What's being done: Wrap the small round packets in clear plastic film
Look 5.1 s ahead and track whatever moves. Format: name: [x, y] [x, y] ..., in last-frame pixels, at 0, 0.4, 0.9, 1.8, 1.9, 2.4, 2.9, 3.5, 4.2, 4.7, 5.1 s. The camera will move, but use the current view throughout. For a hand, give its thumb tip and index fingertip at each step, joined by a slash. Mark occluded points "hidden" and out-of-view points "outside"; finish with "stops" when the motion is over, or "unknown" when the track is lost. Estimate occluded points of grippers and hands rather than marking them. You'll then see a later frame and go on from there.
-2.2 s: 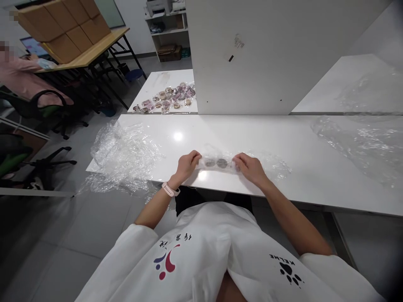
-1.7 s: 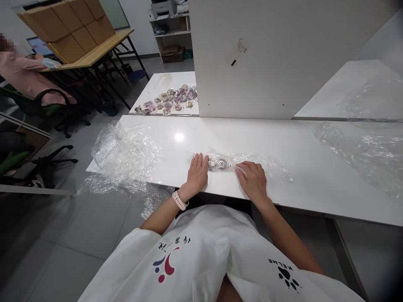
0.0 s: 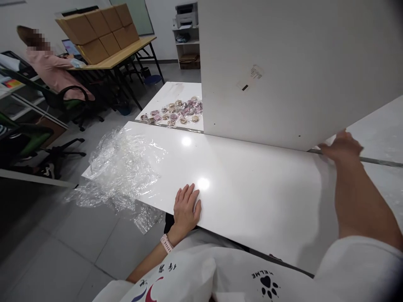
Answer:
clear plastic film sheet: [389, 186] [384, 222] [232, 181] [185, 147] [163, 123] [224, 191] [226, 201] [226, 197] [226, 197] [226, 197] [233, 196]
pair of beige round packets: hidden hidden hidden hidden hidden hidden hidden hidden [222, 195] [224, 214] [224, 214]
left hand: [197, 202]/[200, 192] [199, 202]/[201, 193] [204, 192]/[202, 183] [9, 111]/[45, 128] [38, 100]/[57, 112] [166, 144]/[164, 149] [202, 165]/[196, 163] [200, 122]/[194, 118] [216, 187]/[228, 181] [190, 224]/[201, 217] [210, 186]/[208, 189]
right hand: [317, 134]/[338, 136] [329, 207]/[324, 202] [245, 217]/[242, 201] [280, 168]/[293, 128] [269, 153]/[288, 114] [291, 196]/[289, 184] [258, 195]/[253, 180] [225, 183]/[222, 170] [237, 173]/[233, 166] [237, 270]/[229, 246] [263, 217]/[266, 230]

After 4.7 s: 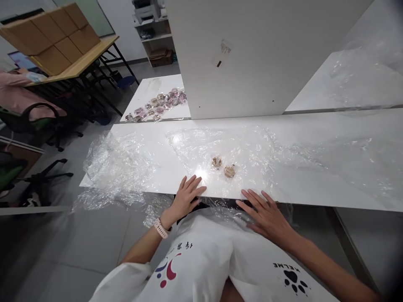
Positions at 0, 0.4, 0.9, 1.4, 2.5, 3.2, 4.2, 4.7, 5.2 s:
clear plastic film sheet: [224, 166] [230, 163] [227, 154] [226, 152] [220, 165] [227, 163] [214, 174] [334, 102] [302, 96]
pair of beige round packets: [224, 167] [224, 167] [224, 167] [226, 162] [221, 170] [231, 170] [216, 173] [335, 99] hidden
left hand: [199, 199]/[206, 190] [208, 160]/[207, 164] [214, 175]/[223, 164] [211, 165]/[221, 157] [207, 160]/[207, 158] [221, 164]/[225, 156] [213, 186]/[219, 182] [199, 176]/[201, 168] [199, 176]/[202, 170]
right hand: [246, 220]/[235, 202] [257, 171]/[262, 182] [260, 157]/[252, 155] [248, 168]/[244, 152] [234, 162]/[236, 167] [236, 163]/[235, 165] [219, 183]/[212, 172] [340, 92]/[334, 94] [301, 108]/[298, 106]

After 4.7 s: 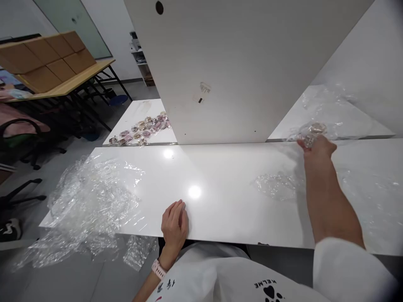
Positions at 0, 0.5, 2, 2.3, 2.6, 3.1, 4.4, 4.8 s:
clear plastic film sheet: [311, 134] [282, 126] [282, 126] hidden hidden hidden hidden hidden
clear plastic film sheet: [340, 191] [340, 191] [231, 183] [227, 173] [234, 176] [222, 212] [226, 211] [222, 200]
left hand: [183, 212]/[185, 203] [183, 212]/[186, 205] [195, 190]/[190, 184] [186, 175]/[184, 172] [187, 178]/[187, 178] [174, 245]/[176, 233] [201, 187]/[191, 171] [185, 170]/[181, 164]
right hand: [315, 128]/[310, 129] [282, 141]/[279, 138] [256, 179]/[268, 167] [262, 157]/[265, 154] [290, 180]/[301, 177] [294, 206]/[283, 205] [233, 184]/[230, 172] [226, 184]/[219, 175]

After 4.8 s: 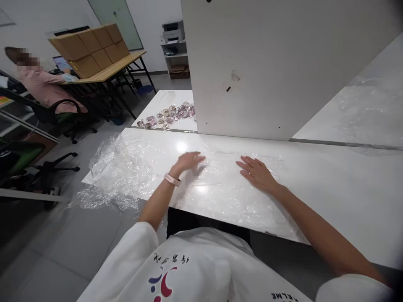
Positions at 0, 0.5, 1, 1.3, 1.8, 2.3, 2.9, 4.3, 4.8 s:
clear plastic film sheet: [233, 191] [233, 191] [233, 191] [233, 191] [233, 191] [239, 185] [235, 181] [236, 177] [239, 178]
pair of purple and gold round packets: hidden hidden [167, 124] [179, 120] [236, 192] [226, 198] [226, 198] [225, 189] [231, 185]
left hand: [202, 155]/[198, 150] [179, 124]/[172, 117] [170, 130]/[172, 126] [181, 129]/[185, 121] [235, 210]/[237, 189] [203, 199]/[203, 201] [198, 153]/[197, 143] [216, 184]/[218, 182] [210, 187]/[218, 181]
right hand: [240, 174]/[234, 165] [242, 172]/[236, 163] [242, 171]/[236, 163] [242, 171]/[236, 163] [242, 173]/[238, 165] [249, 217]/[244, 219] [232, 192]/[225, 183] [235, 188]/[231, 188] [250, 200]/[242, 186]

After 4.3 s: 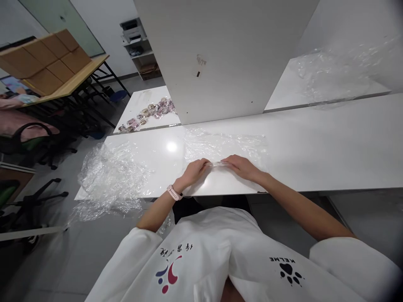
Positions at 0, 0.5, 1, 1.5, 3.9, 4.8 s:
pair of purple and gold round packets: [216, 165] [220, 160] [220, 154] [221, 151] hidden hidden
clear plastic film sheet: hidden hidden hidden hidden outside [231, 153]
pair of brown round packets: hidden hidden hidden hidden [170, 139] [163, 143]
left hand: [208, 165]/[209, 163] [204, 169]/[209, 161] [202, 152]/[204, 156] [201, 149]/[191, 136] [197, 176]/[196, 165] [179, 148]/[175, 145]
right hand: [225, 163]/[222, 165] [238, 167]/[230, 159] [236, 152]/[233, 156] [263, 149]/[264, 145] [393, 128]/[367, 127] [255, 160]/[255, 152]

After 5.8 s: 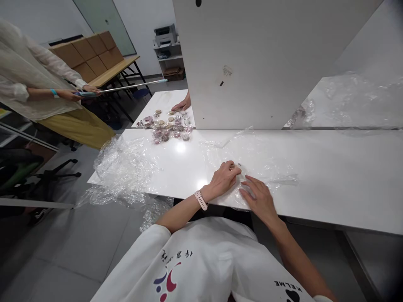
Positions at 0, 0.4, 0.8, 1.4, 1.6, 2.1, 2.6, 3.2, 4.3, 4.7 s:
clear plastic film sheet: [246, 166] [246, 166] [246, 169] [245, 169] [245, 169] [242, 163] [242, 163] [240, 164] [225, 164] [222, 161]
pair of brown round packets: [234, 168] [234, 172] [232, 173] [228, 182] [227, 178] [227, 178] [228, 169] [228, 165] hidden hidden
left hand: [235, 175]/[239, 173] [234, 182]/[241, 175] [208, 201]/[212, 196] [216, 196]/[215, 197] [215, 190]/[214, 191] [210, 163]/[214, 160] [218, 162]/[218, 163] [216, 162]/[217, 163] [232, 183]/[231, 169] [204, 170]/[198, 170]
right hand: [243, 189]/[240, 181] [263, 190]/[261, 181] [241, 208]/[237, 198] [236, 190]/[231, 177] [242, 203]/[238, 196] [242, 169]/[241, 160] [235, 165]/[233, 169] [239, 168]/[235, 166] [220, 161]/[216, 164] [229, 171]/[222, 165]

